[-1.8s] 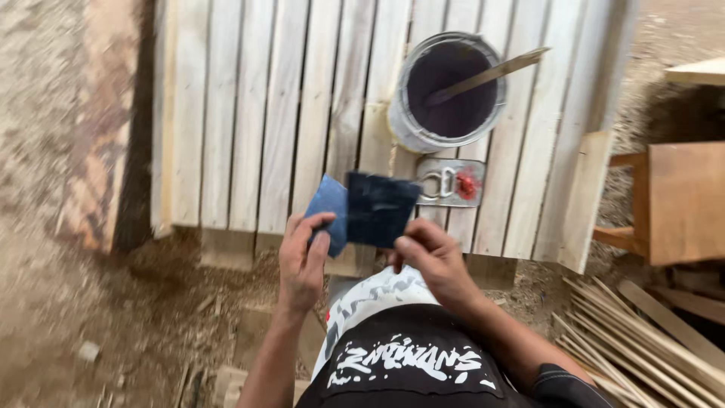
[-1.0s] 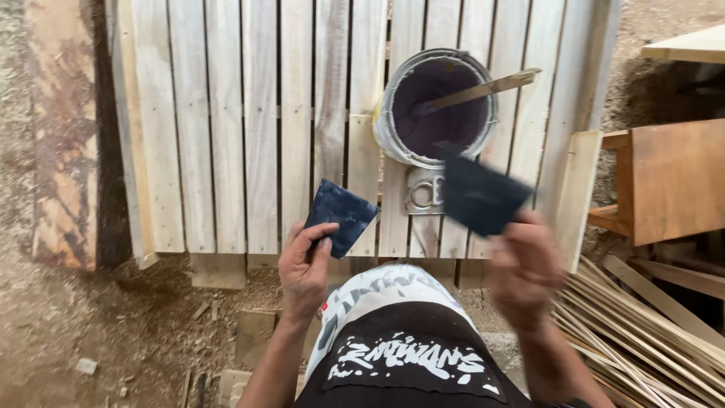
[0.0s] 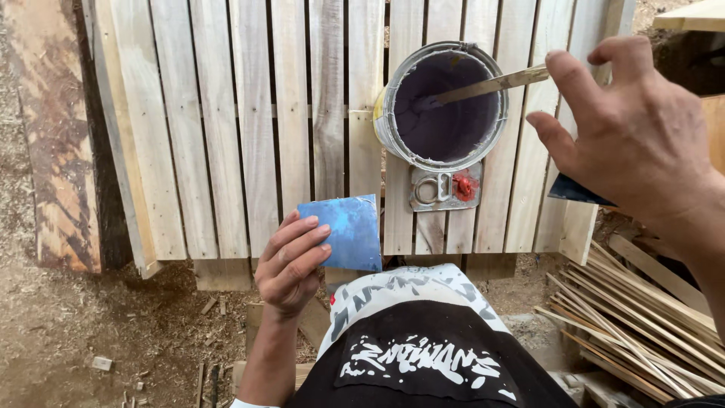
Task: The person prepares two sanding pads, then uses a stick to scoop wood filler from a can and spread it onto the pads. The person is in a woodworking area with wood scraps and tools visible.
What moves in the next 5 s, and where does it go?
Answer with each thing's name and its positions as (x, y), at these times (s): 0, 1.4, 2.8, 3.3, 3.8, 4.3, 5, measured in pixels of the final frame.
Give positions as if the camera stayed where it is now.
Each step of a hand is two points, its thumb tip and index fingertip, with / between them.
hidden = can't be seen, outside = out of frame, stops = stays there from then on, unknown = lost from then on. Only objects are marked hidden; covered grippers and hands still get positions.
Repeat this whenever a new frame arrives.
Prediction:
dark blue square pad: (343, 232) (340, 244) (338, 251) (337, 245) (334, 299) (372, 331) (350, 310)
dark blue square pad: (580, 190) (373, 251) (364, 253) (358, 230) (436, 265) (447, 340) (371, 352)
left hand: (321, 245)/(328, 245) (340, 267)/(340, 263) (337, 274)/(342, 264) (336, 269)/(342, 258) (329, 321)/(334, 315) (355, 336)/(352, 328) (342, 332)/(337, 334)
right hand: (547, 124)/(570, 64) (384, 263)/(372, 257) (362, 264)/(352, 251) (362, 251)/(350, 236) (438, 278)/(433, 267) (454, 352)/(453, 344) (381, 373)/(374, 358)

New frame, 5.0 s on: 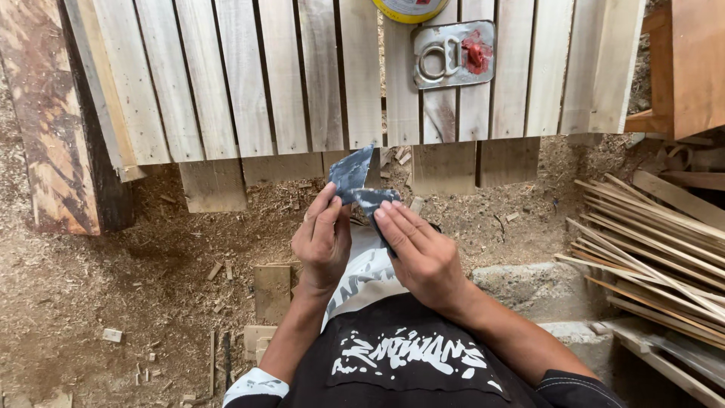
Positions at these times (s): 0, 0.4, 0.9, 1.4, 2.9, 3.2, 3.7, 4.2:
dark blue square pad: (351, 173) (340, 177) (366, 218) (378, 235) (409, 245) (411, 232) (427, 229) (370, 146)
dark blue square pad: (378, 211) (423, 153) (434, 201) (447, 151) (518, 202) (550, 245) (582, 256) (488, 143)
left hand: (344, 203)/(338, 201) (322, 207)/(318, 202) (337, 220)/(341, 193) (345, 233)/(353, 209) (391, 243)/(394, 234) (390, 234)/(394, 224) (406, 241)/(397, 213) (350, 163)/(361, 151)
right hand: (392, 239)/(383, 212) (426, 171)/(425, 148) (444, 223)/(432, 211) (456, 168)/(448, 157) (523, 201)/(528, 199) (560, 233)/(536, 220) (607, 247)/(547, 222) (500, 166)/(508, 149)

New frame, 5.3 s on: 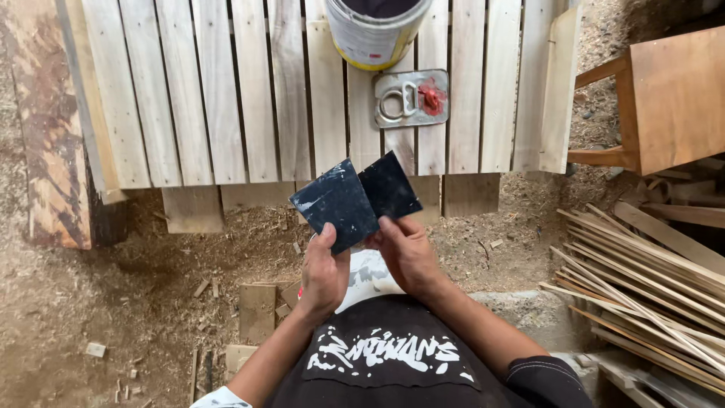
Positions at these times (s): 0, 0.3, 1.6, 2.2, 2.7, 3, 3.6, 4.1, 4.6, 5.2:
dark blue square pad: (335, 207) (319, 214) (289, 190) (285, 197) (286, 197) (291, 203) (263, 197) (257, 197) (265, 206) (189, 274)
dark blue square pad: (390, 188) (469, 206) (288, 207) (323, 184) (312, 178) (325, 158) (311, 238) (311, 234) (367, 152) (197, 291)
left hand: (324, 226)/(350, 217) (324, 230)/(332, 231) (292, 226)/(295, 197) (289, 228)/(295, 210) (295, 225)/(301, 223) (293, 235)/(300, 236) (242, 206)/(237, 178) (239, 205)/(235, 181) (245, 222)/(234, 199) (172, 283)/(191, 241)
right hand: (387, 219)/(377, 209) (465, 218)/(470, 199) (306, 217)/(277, 196) (334, 208)/(314, 184) (306, 210)/(303, 179) (327, 180)/(315, 158) (328, 263)/(300, 241) (329, 262)/(299, 235) (398, 181)/(380, 162) (235, 293)/(206, 297)

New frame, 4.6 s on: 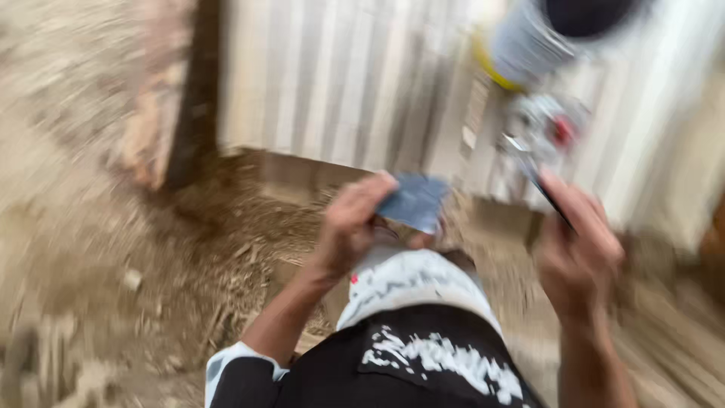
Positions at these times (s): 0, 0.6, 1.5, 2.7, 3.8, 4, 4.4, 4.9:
dark blue square pad: (412, 202) (327, 244) (353, 250) (353, 274) (283, 254) (287, 249) (314, 220) hidden
dark blue square pad: (537, 181) (353, 264) (385, 231) (373, 252) (402, 227) (399, 233) (390, 253) (388, 254)
left hand: (385, 211)/(389, 187) (313, 248)/(337, 215) (358, 217)/(381, 215) (384, 225)/(403, 212) (247, 267)/(254, 257) (264, 268)/(271, 259) (322, 225)/(330, 221) (308, 226)/(327, 227)
right hand: (561, 217)/(553, 194) (385, 277)/(365, 273) (392, 260)/(381, 242) (383, 292)/(361, 280) (419, 252)/(410, 244) (413, 260)/(414, 247) (404, 283)/(410, 268) (407, 273)/(414, 269)

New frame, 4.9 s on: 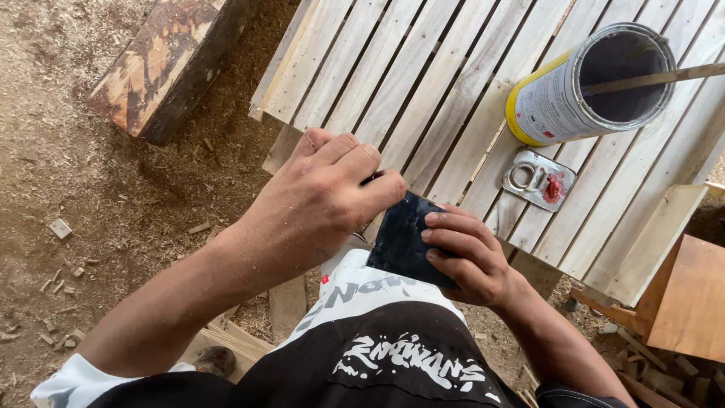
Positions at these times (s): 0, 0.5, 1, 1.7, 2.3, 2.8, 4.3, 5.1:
dark blue square pad: hidden hidden hidden (301, 206) (316, 228) (308, 250) (263, 185) (289, 238)
dark blue square pad: (410, 238) (423, 222) (443, 206) (426, 205) (380, 223) (394, 198) (426, 188) (454, 225)
left hand: (363, 183)/(380, 189) (385, 208)/(387, 203) (375, 227)/(371, 234) (286, 189)/(290, 190) (294, 222)/(308, 216) (289, 231)/(297, 244) (246, 181)/(245, 181) (275, 226)/(283, 223)
right hand: (423, 260)/(434, 256) (428, 249)/(444, 240) (440, 229)/(461, 228) (430, 227)/(443, 218) (394, 246)/(398, 229) (405, 213)/(414, 208) (423, 193)/(427, 186) (463, 228)/(461, 222)

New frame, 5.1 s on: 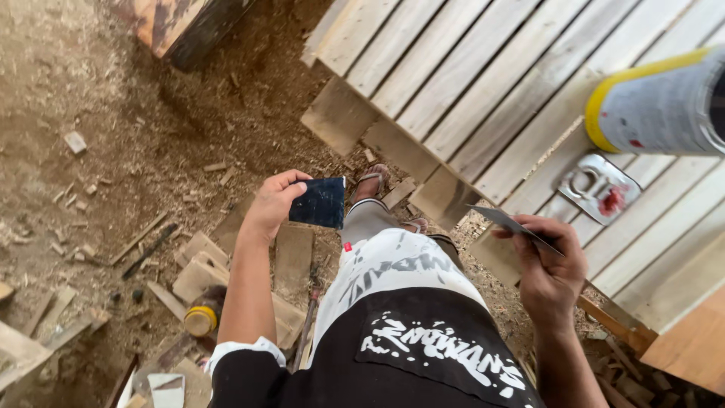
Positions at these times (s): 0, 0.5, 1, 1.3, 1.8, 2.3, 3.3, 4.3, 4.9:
dark blue square pad: (318, 202) (348, 199) (365, 170) (370, 175) (355, 189) (391, 221) (599, 157) (615, 189) (599, 163)
dark blue square pad: (512, 228) (563, 279) (545, 285) (541, 271) (536, 261) (552, 280) (555, 124) (606, 137) (610, 123)
left hand: (306, 187)/(314, 184) (338, 190)/(338, 182) (355, 162)/(356, 157) (357, 172)/(355, 160) (336, 188)/(339, 177) (370, 215)/(377, 195) (537, 132)/(529, 162) (585, 155)/(592, 162) (585, 124)/(589, 124)
right hand: (521, 233)/(522, 227) (563, 293)/(565, 278) (547, 297)/(546, 282) (543, 281)/(542, 266) (541, 269)/(539, 255) (559, 295)/(562, 282) (685, 239)/(714, 242) (628, 231)/(628, 217) outside

